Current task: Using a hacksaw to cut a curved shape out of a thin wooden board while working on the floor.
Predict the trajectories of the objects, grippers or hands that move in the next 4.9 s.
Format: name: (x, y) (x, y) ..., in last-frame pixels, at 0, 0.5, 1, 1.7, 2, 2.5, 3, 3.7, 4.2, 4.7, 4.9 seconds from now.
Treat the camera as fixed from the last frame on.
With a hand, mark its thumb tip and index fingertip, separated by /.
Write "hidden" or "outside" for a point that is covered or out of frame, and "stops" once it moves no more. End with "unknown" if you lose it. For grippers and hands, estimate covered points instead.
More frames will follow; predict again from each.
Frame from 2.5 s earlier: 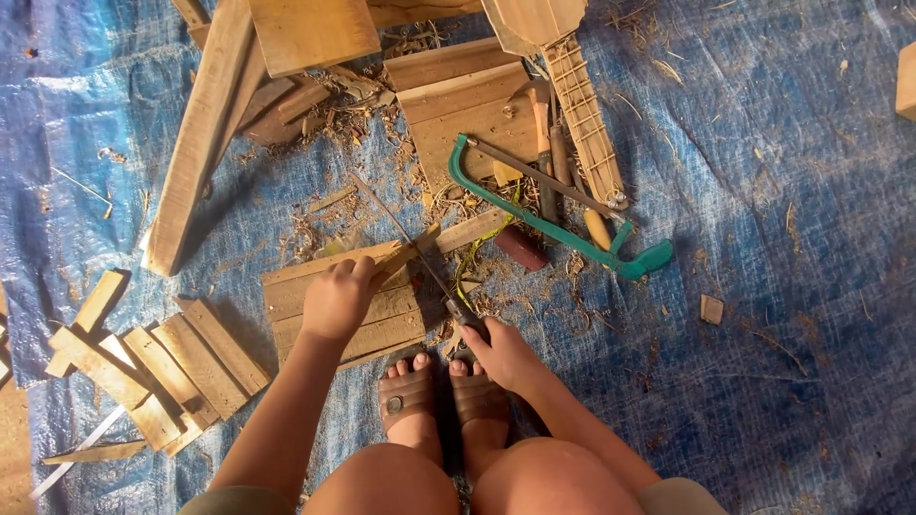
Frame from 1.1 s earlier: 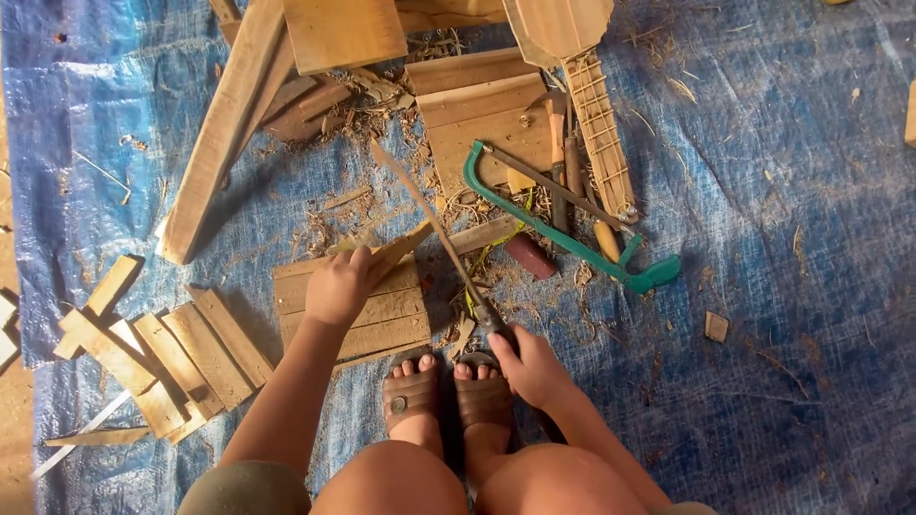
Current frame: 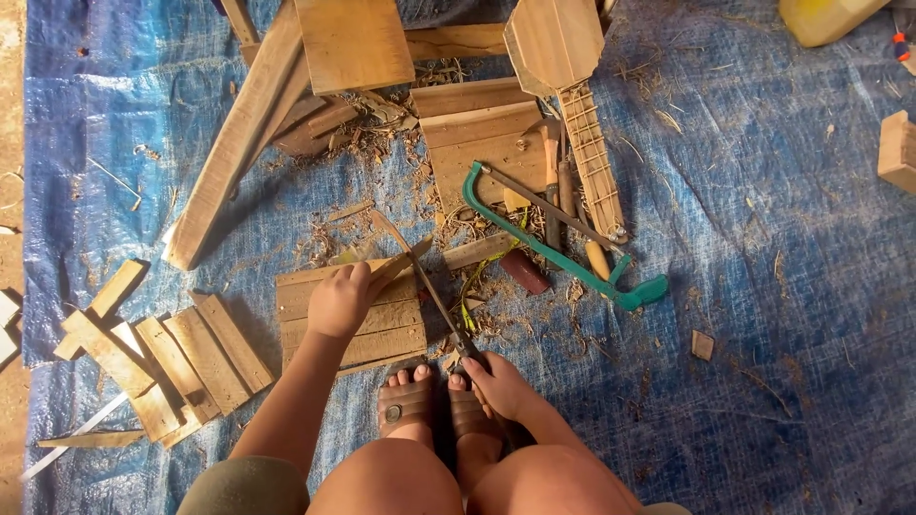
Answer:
thin rounded wooden board: (384, 272) (378, 271) (386, 278) (398, 280) (409, 271) (407, 270) (407, 271) (408, 269) (394, 274) (383, 284) (384, 281)
long-handled curved billhook knife: (454, 329) (459, 317) (450, 325) (473, 324) (482, 320) (497, 285) (484, 325) (489, 306) (480, 302) (457, 331) (454, 330)
left hand: (381, 276)/(361, 278) (381, 274)/(353, 274) (389, 279)/(365, 281) (393, 286)/(377, 282) (400, 281)/(383, 281) (394, 278)/(377, 276) (400, 275)/(377, 278) (399, 276)/(383, 271) (391, 285)/(372, 289) (378, 288)/(357, 295) (394, 282)/(359, 301)
right hand: (466, 361)/(470, 379) (473, 355)/(481, 363) (463, 349)/(474, 365) (484, 348)/(494, 367) (492, 349)/(506, 370) (508, 327)/(508, 328) (495, 354)/(500, 370) (501, 338)/(504, 347) (484, 335)/(495, 338) (465, 357)/(480, 360) (464, 362)/(479, 370)

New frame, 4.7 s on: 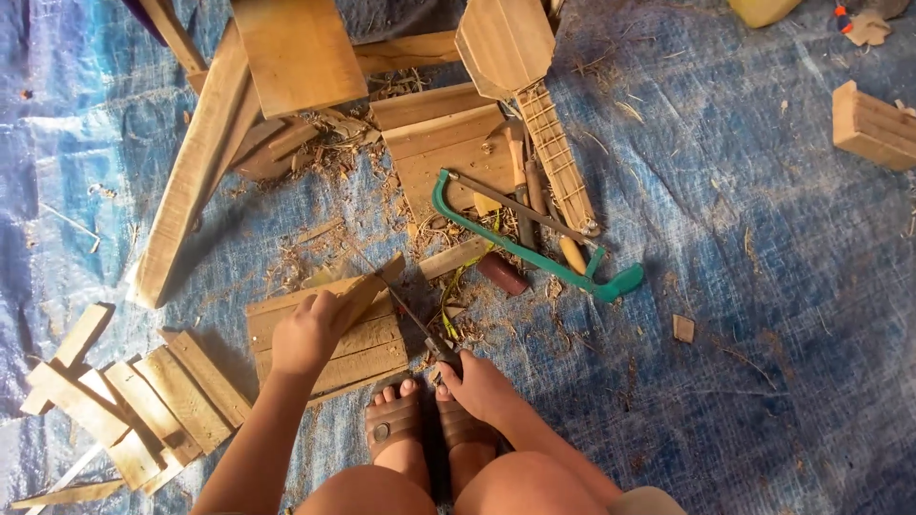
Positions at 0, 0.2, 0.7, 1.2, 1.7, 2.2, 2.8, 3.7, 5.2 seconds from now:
thin rounded wooden board: (353, 300) (354, 298) (353, 296) (360, 290) (360, 292) (360, 293) (350, 316) (344, 328) (357, 298)
long-handled curved billhook knife: (432, 340) (429, 339) (425, 340) (425, 331) (425, 331) (427, 339) (421, 340) (478, 311) (474, 304)
left hand: (349, 305)/(327, 315) (364, 298)/(330, 320) (363, 298)/(340, 311) (356, 300)/(345, 304) (358, 301)/(350, 304) (358, 303)/(350, 303) (353, 307)/(334, 305) (361, 333)/(312, 280) (336, 307)/(328, 298)
right hand: (442, 366)/(459, 367) (442, 371)/(458, 377) (440, 367)/(449, 385) (442, 366)/(447, 377) (441, 359)/(453, 368) (440, 360)/(446, 374) (433, 365)/(445, 372) (485, 345)/(503, 349) (587, 298)/(600, 301)

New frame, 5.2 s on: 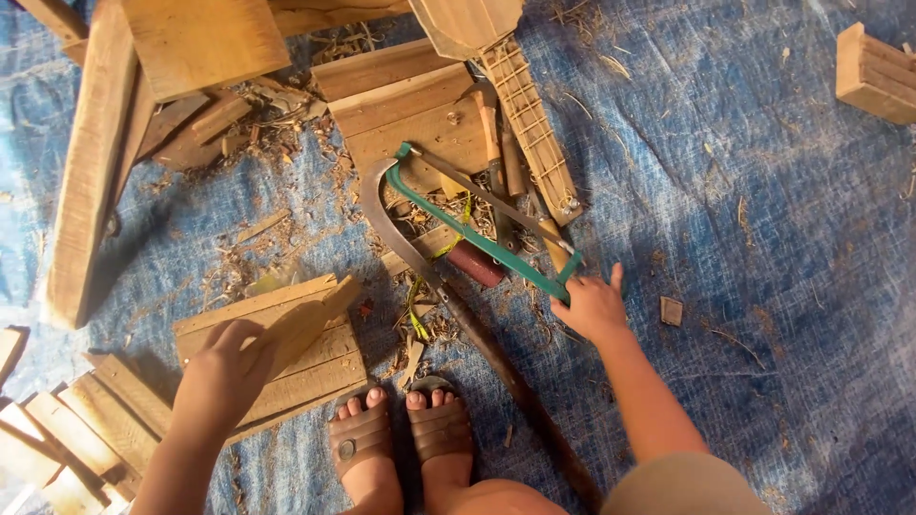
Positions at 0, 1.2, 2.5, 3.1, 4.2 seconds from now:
thin rounded wooden board: (293, 332) (297, 323) (292, 329) (296, 321) (277, 341)
green hacksaw: (494, 243) (319, 331) (372, 378) (393, 369) (351, 367)
left hand: (269, 346)/(258, 336) (288, 338)/(274, 341) (299, 321)/(274, 344) (299, 320)/(278, 341) (258, 334)/(244, 329)
right hand: (555, 298)/(569, 299) (425, 401)/(426, 410) (501, 428)/(519, 469) (517, 377)/(545, 425) (481, 446)/(490, 459)

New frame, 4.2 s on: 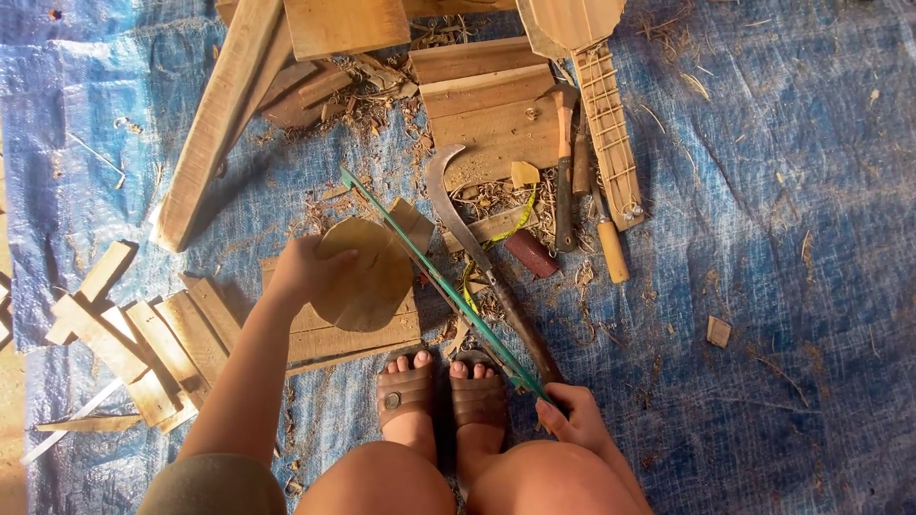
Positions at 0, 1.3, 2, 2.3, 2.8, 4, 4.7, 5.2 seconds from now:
thin rounded wooden board: (364, 272) (376, 267) (377, 263) (381, 265) (383, 266) (443, 326) (396, 259) (393, 263)
green hacksaw: (447, 289) (434, 235) (406, 244) (416, 245) (434, 244) (472, 239) (469, 210) (437, 205)
left hand: (350, 261)/(337, 257) (375, 268)/(358, 273) (375, 267)/(365, 262) (380, 276)/(368, 270) (388, 275)/(377, 269) (437, 340)/(443, 332) (391, 274)/(384, 265) (393, 273)/(384, 264)
right hand: (538, 402)/(542, 419) (516, 365)/(518, 375) (472, 357)/(467, 341) (482, 356)/(481, 366) (492, 366)/(504, 390) (514, 332)/(517, 349) (523, 321)/(522, 344) (499, 320)/(498, 339)

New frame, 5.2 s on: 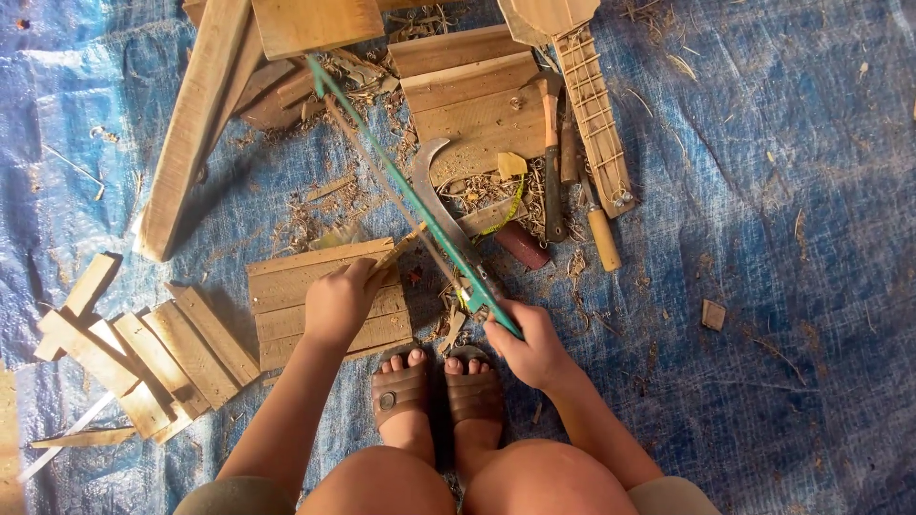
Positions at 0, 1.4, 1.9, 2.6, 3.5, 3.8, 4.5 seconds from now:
thin rounded wooden board: (381, 266) (412, 295) (397, 265) (398, 259) (369, 271) stops
long-handled curved billhook knife: (482, 272) (482, 272) (482, 272) (482, 272) (510, 279) (483, 306) (436, 325)
green hacksaw: (418, 209) (455, 248) (508, 220) (542, 233) (525, 246) stops
left hand: (381, 277)/(372, 267) (407, 304)/(402, 309) (394, 276)/(380, 279) (390, 266)/(370, 264) (366, 287)/(348, 286) (368, 281)/(348, 281) (365, 271)/(344, 283)
right hand: (488, 321)/(488, 340) (514, 337)/(522, 355) (567, 325)/(582, 358) (559, 325)/(583, 319) (500, 319)/(517, 320) (485, 348)/(497, 354) (470, 359)/(485, 373)

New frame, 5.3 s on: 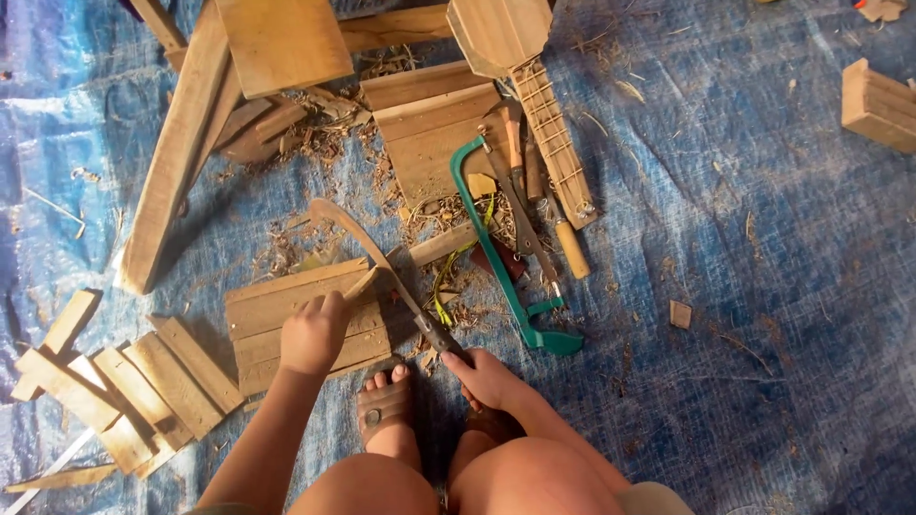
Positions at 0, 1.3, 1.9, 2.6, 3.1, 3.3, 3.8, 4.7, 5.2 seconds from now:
thin rounded wooden board: (352, 292) (343, 294) (335, 294) (329, 288) (333, 281) (337, 278) (334, 280) (324, 286) (329, 294)
long-handled curved billhook knife: (425, 323) (398, 323) (407, 323) (379, 310) (368, 309) (371, 313) (357, 297) (366, 320) (373, 280)
left hand: (349, 307)/(335, 314) (341, 306)/(323, 318) (340, 298)/(316, 307) (325, 289)/(300, 304) (338, 284)/(319, 282) (336, 291)/(320, 288) (335, 290)/(320, 291) (322, 291)/(297, 297) (330, 297)/(303, 301)
right hand: (449, 353)/(453, 380) (438, 361)/(444, 379) (433, 364)/(440, 378) (423, 361)/(446, 365) (422, 349)/(438, 356) (426, 351)/(437, 364) (427, 342)/(441, 351) (428, 359)/(443, 368) (443, 333)/(448, 345)

